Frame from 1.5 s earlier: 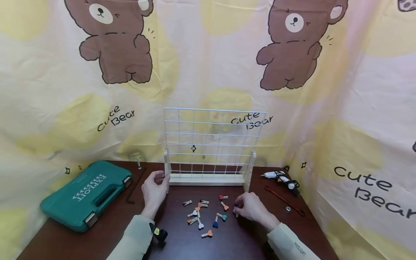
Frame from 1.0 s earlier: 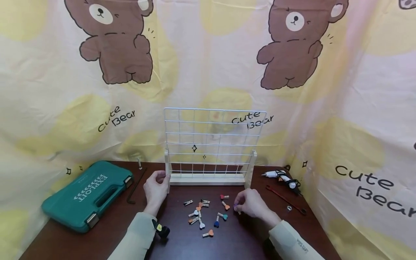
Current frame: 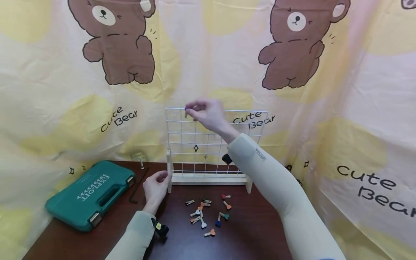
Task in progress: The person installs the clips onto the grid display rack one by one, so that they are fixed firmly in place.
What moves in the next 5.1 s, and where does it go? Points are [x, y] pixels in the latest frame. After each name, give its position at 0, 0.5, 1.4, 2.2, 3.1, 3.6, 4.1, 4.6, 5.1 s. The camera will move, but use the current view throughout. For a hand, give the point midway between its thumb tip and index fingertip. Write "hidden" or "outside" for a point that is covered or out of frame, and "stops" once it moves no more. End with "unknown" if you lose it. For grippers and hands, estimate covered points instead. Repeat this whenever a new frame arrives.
purple heart clip: [186, 112] [169, 104] stops
red heart clip: [226, 196] [226, 196] [226, 196] [225, 196] [204, 144] [182, 103] [178, 106] stops
right hand: [189, 110] [170, 101] [219, 133] [227, 196] [205, 144] [184, 101] [178, 103] [201, 126] [229, 193]

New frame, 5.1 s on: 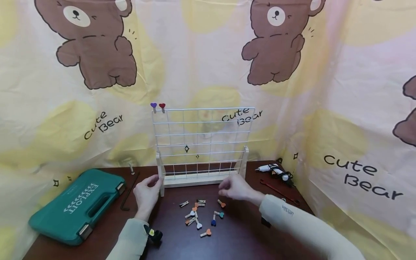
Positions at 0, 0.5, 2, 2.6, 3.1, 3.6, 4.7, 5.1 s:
orange heart clip: [222, 204] [220, 203] [176, 104] [173, 106] stops
teal heart clip: [220, 214] [220, 214] [220, 214] [220, 214] [220, 214] [220, 213] [198, 131] [182, 104]
right hand: [222, 191] [224, 205] [177, 102] [175, 102] [208, 156] [222, 211] [200, 129] [184, 103]

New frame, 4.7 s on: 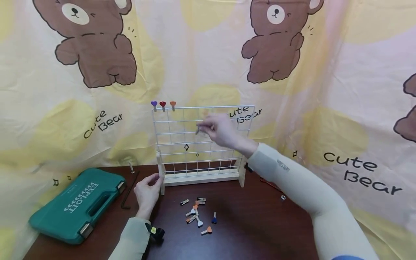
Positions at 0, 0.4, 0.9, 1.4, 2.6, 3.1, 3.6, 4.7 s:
teal heart clip: [198, 129] [182, 102] [179, 105] stops
dark blue heart clip: [214, 219] [214, 219] [214, 219] [214, 219] [210, 191] [192, 115] [187, 105] [187, 105]
right hand: [200, 128] [185, 102] [184, 101] [206, 161] [212, 193] [193, 115] [187, 102] [204, 193]

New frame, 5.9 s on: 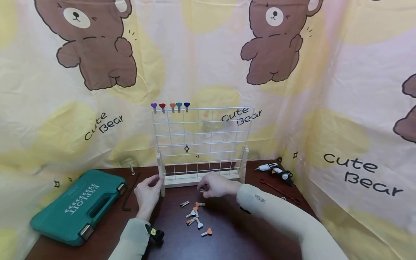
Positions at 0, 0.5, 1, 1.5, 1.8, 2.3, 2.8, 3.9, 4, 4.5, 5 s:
dark green heart clip: [200, 191] [200, 171] [200, 150] [195, 106] stops
orange heart clip: [200, 204] [200, 204] [200, 204] [200, 204] [200, 204] [200, 204] [198, 203] [206, 114] [206, 106] stops
right hand: [204, 192] [203, 176] [202, 149] [197, 105] [195, 103] [202, 149] [201, 202] [207, 114] [207, 105] [207, 101] [205, 177]

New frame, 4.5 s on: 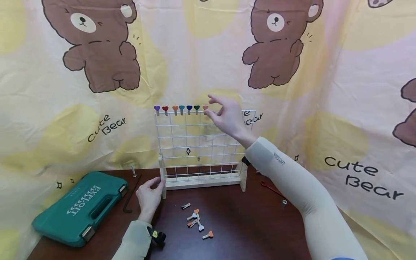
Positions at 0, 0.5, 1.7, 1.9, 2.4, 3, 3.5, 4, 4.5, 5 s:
orange heart clip: [209, 235] [209, 235] [211, 172] [216, 137] [213, 109] stops
light blue heart clip: [186, 206] [186, 206] [186, 206] [186, 206] [186, 206] [186, 206] [186, 206] [182, 204] [193, 185] [223, 121]
right hand: [209, 104] [207, 179] [215, 174] [219, 137] [217, 107] [207, 133] [190, 192] [185, 204] [194, 187] [225, 119]

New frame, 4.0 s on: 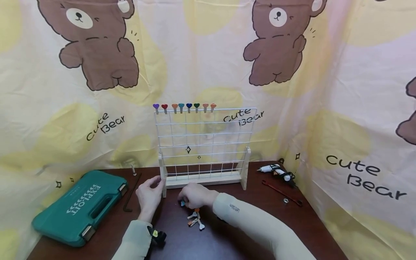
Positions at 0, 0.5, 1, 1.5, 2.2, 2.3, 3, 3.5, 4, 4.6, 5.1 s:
light blue heart clip: [183, 204] [193, 184] [224, 120] [222, 107] stops
orange heart clip: [197, 210] [197, 210] [197, 210] [197, 210] [197, 210] [197, 210] [197, 209] [201, 202] [230, 121] [230, 106] [230, 106]
right hand: [186, 203] [195, 187] [226, 117] [224, 104] [215, 142] [210, 159] [200, 212] [202, 200] [233, 119] [232, 100] [213, 166]

